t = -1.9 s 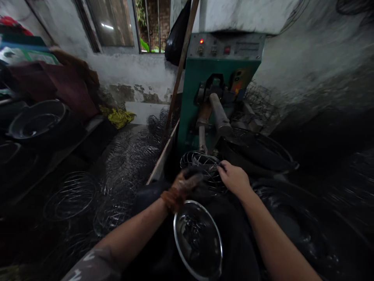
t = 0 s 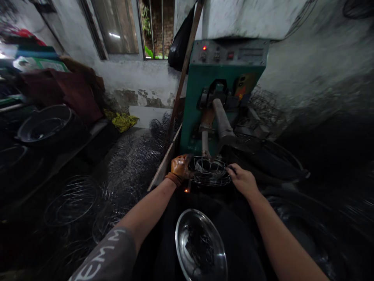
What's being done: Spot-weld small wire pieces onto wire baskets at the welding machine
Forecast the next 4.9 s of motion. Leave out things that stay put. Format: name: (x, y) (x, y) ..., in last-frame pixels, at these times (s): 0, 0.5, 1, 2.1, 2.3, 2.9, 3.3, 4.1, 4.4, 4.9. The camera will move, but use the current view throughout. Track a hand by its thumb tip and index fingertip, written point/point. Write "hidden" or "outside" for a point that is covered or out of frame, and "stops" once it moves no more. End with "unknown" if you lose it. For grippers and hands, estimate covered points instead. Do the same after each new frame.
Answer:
left hand: (198, 173)/(193, 155) (189, 174)/(185, 163) (193, 172)/(191, 157) (196, 174)/(191, 156) (199, 175)/(197, 156) (202, 175)/(199, 155) (210, 175)/(204, 156) (196, 173)/(194, 156) (199, 174)/(195, 155) (206, 174)/(203, 156)
right hand: (227, 169)/(226, 170) (208, 172)/(210, 170) (217, 170)/(219, 171) (226, 174)/(225, 177) (227, 176)/(227, 181) (228, 174)/(227, 177) (230, 176)/(228, 179) (215, 169)/(217, 169) (217, 169)/(218, 170) (224, 171)/(226, 171)

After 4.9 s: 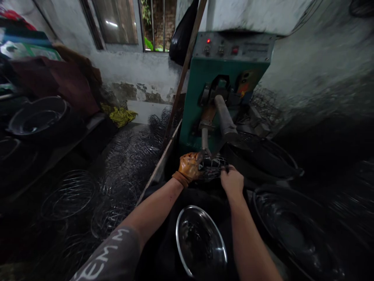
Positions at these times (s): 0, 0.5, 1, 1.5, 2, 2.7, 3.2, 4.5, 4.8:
left hand: (206, 171)/(203, 153) (192, 174)/(186, 154) (201, 171)/(198, 152) (205, 170)/(202, 154) (195, 175)/(188, 152) (198, 172)/(196, 152) (202, 172)/(202, 154) (201, 171)/(198, 152) (205, 171)/(202, 153)
right hand: (224, 168)/(226, 168) (213, 168)/(215, 169) (220, 166)/(221, 168) (224, 167)/(224, 167) (217, 167)/(219, 170) (218, 166)/(219, 166) (224, 168)/(225, 169) (220, 166)/(221, 167) (225, 166)/(226, 167)

